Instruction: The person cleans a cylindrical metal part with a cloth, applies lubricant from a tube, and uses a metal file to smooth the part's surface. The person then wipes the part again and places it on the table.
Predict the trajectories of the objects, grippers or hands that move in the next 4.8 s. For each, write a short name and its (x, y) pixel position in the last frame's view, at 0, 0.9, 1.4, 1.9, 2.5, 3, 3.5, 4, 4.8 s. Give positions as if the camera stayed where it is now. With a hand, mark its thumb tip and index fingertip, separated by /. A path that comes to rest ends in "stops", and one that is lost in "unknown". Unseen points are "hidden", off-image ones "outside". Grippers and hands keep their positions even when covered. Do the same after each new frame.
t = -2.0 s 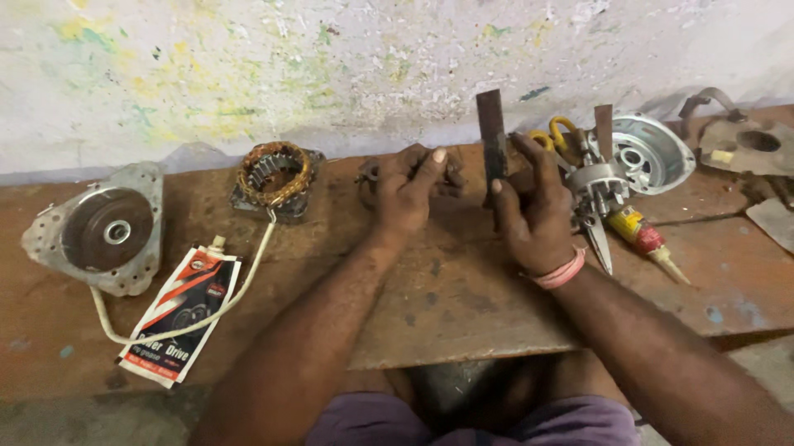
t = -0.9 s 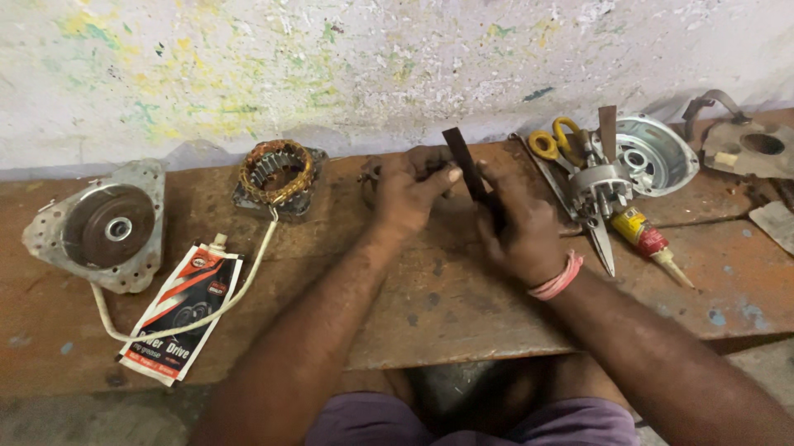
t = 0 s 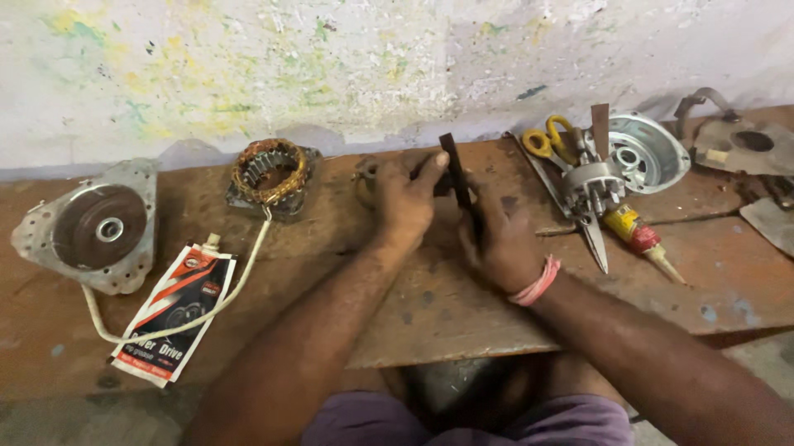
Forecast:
flat metal file: (458, 177) (449, 184) (483, 155) (471, 164) (455, 177) (459, 175) (457, 168) (460, 169) (458, 160)
left hand: (451, 162)/(455, 165) (442, 162)/(435, 171) (429, 153)/(438, 152) (440, 162)/(446, 149) (434, 158)/(434, 157) (442, 161)/(441, 154) (447, 161)/(442, 172) (447, 168)/(446, 167) (446, 160)/(439, 177)
right hand: (468, 209)/(470, 167) (461, 213)/(462, 171) (483, 195)/(502, 143) (478, 204)/(485, 152) (467, 218)/(468, 168) (467, 213)/(469, 166) (464, 207)/(468, 159) (465, 210)/(468, 160) (462, 201)/(468, 152)

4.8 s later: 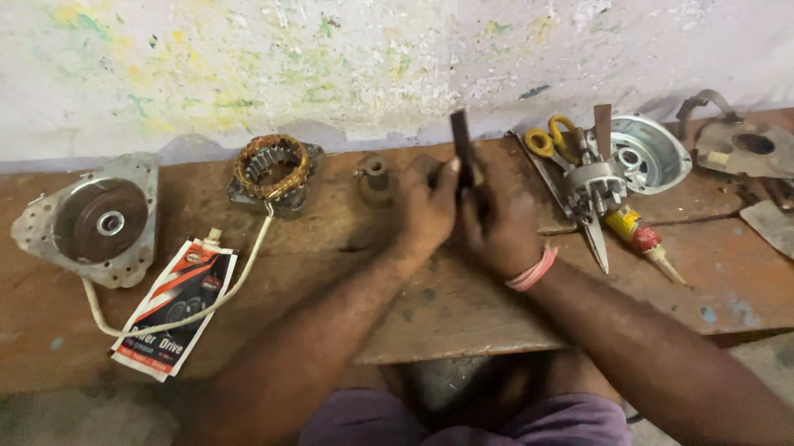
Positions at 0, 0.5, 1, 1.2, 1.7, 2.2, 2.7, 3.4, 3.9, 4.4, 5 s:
flat metal file: (466, 155) (472, 165) (474, 165) (468, 170) (467, 165) (460, 164) (458, 175) (491, 154) (466, 161) (456, 179) (466, 159)
small dark cylindrical metal shaft: (438, 172) (420, 157) (415, 153) (414, 157) (437, 168) (431, 170) (426, 165) (423, 161) (433, 170) (416, 159) (437, 172)
left hand: (453, 155)/(446, 172) (439, 150)/(443, 146) (429, 148)/(440, 140) (433, 151)/(444, 142) (452, 156)/(461, 156) (447, 151)/(452, 168) (443, 150)/(445, 169) (440, 154)/(453, 153) (447, 156)/(450, 168) (438, 149)/(441, 172) (452, 157)/(448, 177)
right hand: (469, 197)/(477, 148) (482, 199)/(490, 150) (485, 202)/(490, 154) (482, 203)/(484, 158) (469, 207)/(474, 155) (471, 202)/(476, 156) (466, 208)/(468, 161) (500, 192)/(511, 143) (477, 203)/(476, 155) (471, 210)/(466, 163) (474, 202)/(478, 153)

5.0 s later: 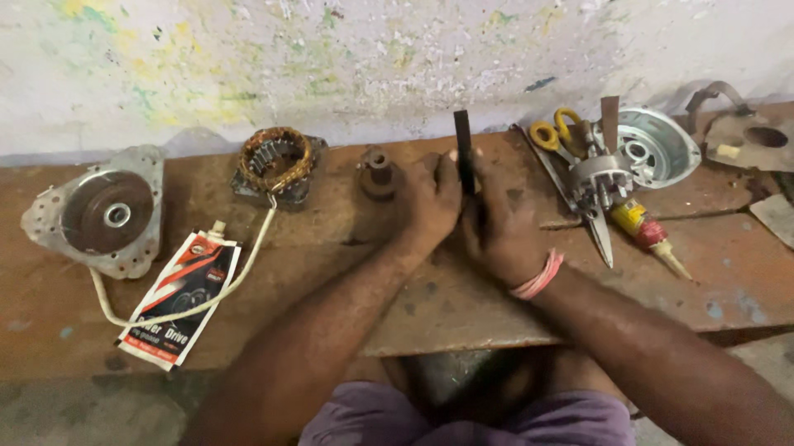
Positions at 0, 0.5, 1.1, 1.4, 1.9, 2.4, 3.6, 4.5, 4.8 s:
flat metal file: (466, 157) (472, 160) (461, 168) (453, 176) (460, 156) (450, 180) (461, 171) (467, 154) (454, 179)
small dark cylindrical metal shaft: (438, 171) (395, 148) (409, 154) (414, 158) (435, 174) (414, 158) (417, 161) (442, 178) (410, 162)
left hand: (453, 155)/(449, 175) (412, 133)/(424, 148) (431, 140)/(441, 148) (435, 147)/(438, 152) (445, 158)/(447, 164) (443, 147)/(447, 166) (439, 151)/(447, 156) (453, 172)/(455, 159) (427, 154)/(430, 153)
right hand: (475, 200)/(477, 150) (487, 196)/(491, 149) (474, 208)/(473, 160) (469, 215)/(466, 170) (465, 203)/(465, 164) (469, 212)/(467, 172) (480, 207)/(476, 161) (480, 198)/(479, 155) (479, 210)/(470, 176)

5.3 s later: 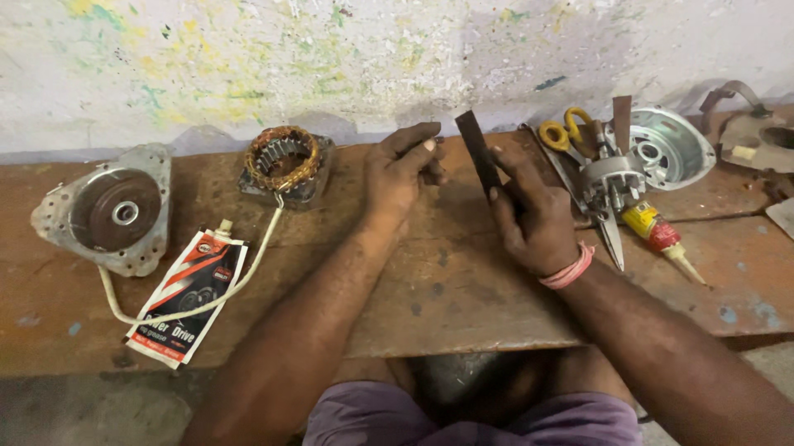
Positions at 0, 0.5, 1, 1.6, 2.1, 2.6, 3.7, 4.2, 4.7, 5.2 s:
flat metal file: (481, 156) (475, 163) (473, 152) (464, 166) (484, 141) (491, 150) (473, 151) (510, 135) (481, 158) (474, 157)
small dark cylindrical metal shaft: (417, 147) (419, 148) (442, 165) (430, 158) (457, 170) (439, 157) (444, 162) (439, 159) (429, 151) (442, 162)
left hand: (432, 144)/(437, 132) (434, 144)/(438, 130) (456, 158)/(451, 149) (453, 153)/(456, 161) (465, 163)/(463, 172) (455, 158)/(455, 140) (459, 155)/(461, 145) (459, 164)/(463, 149) (444, 150)/(448, 138) (458, 156)/(459, 156)
right hand: (499, 190)/(499, 146) (494, 197)/(491, 158) (483, 198)/(484, 151) (481, 203)/(481, 157) (495, 180)/(502, 138) (504, 188)/(509, 145) (482, 199)/(480, 159) (511, 169)/(516, 133) (496, 192)/(498, 157) (479, 197)/(482, 159)

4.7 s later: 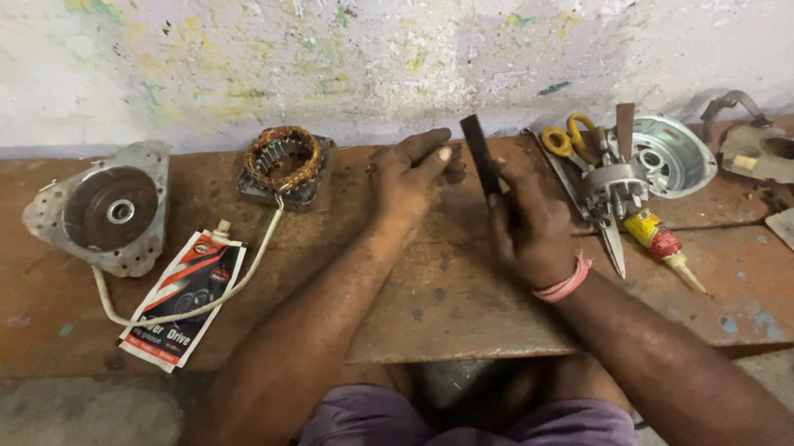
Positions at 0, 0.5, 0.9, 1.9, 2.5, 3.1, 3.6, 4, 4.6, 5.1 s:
flat metal file: (484, 161) (477, 160) (460, 174) (483, 158) (469, 171) (463, 178) (483, 147) (499, 147) (482, 165) (469, 171)
small dark cylindrical metal shaft: (431, 154) (443, 164) (423, 154) (433, 156) (430, 158) (421, 153) (458, 178) (434, 157) stops
left hand: (445, 153)/(449, 140) (459, 159)/(461, 159) (449, 154)/(447, 165) (450, 159)/(452, 145) (458, 157)/(457, 152) (448, 148)/(447, 157) (468, 171)/(465, 166) (452, 156)/(455, 150) (446, 151)/(449, 140) (458, 159)/(460, 153)
right hand: (498, 195)/(501, 161) (481, 200)/(485, 162) (474, 208)/(478, 168) (497, 194)/(504, 153) (481, 206)/(484, 165) (476, 210)/(477, 170) (489, 187)/(489, 152) (513, 178)/(522, 140) (500, 203)/(500, 168) (484, 202)/(486, 160)

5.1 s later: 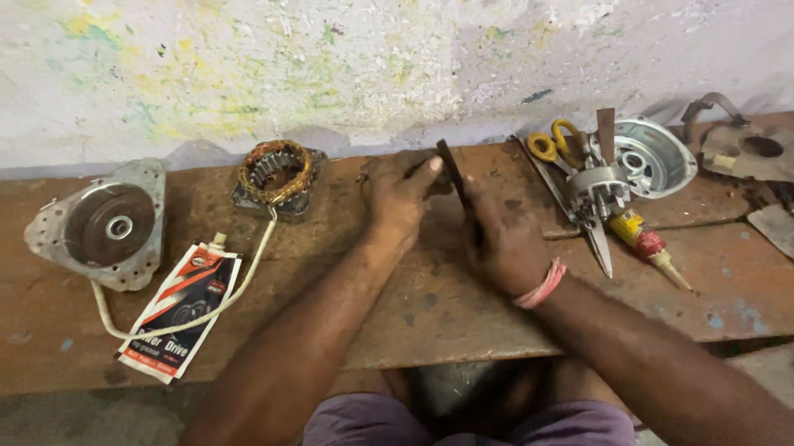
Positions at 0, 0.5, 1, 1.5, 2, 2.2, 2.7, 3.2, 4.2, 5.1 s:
flat metal file: (455, 178) (472, 157) (471, 168) (461, 166) (465, 161) (469, 152) (482, 159) (456, 176) stops
small dark cylindrical metal shaft: (418, 167) (446, 179) (420, 165) (435, 179) (436, 178) (445, 181) (405, 162) (416, 162) (404, 162) (418, 162)
left hand: (446, 168)/(447, 162) (460, 175)/(463, 171) (436, 162)/(440, 147) (450, 173)/(452, 166) (458, 173)/(459, 172) (461, 175)/(460, 174) (423, 155)/(425, 140) (432, 161)/(432, 150) (422, 155)/(420, 146) (436, 161)/(435, 152)
right hand: (472, 208)/(470, 168) (483, 192)/(488, 153) (488, 201)/(489, 164) (469, 207)/(472, 166) (474, 205)/(476, 163) (478, 191)/(484, 151) (493, 197)/(501, 156) (475, 215)/(471, 175) (482, 204)/(481, 170) (477, 208)/(471, 176)

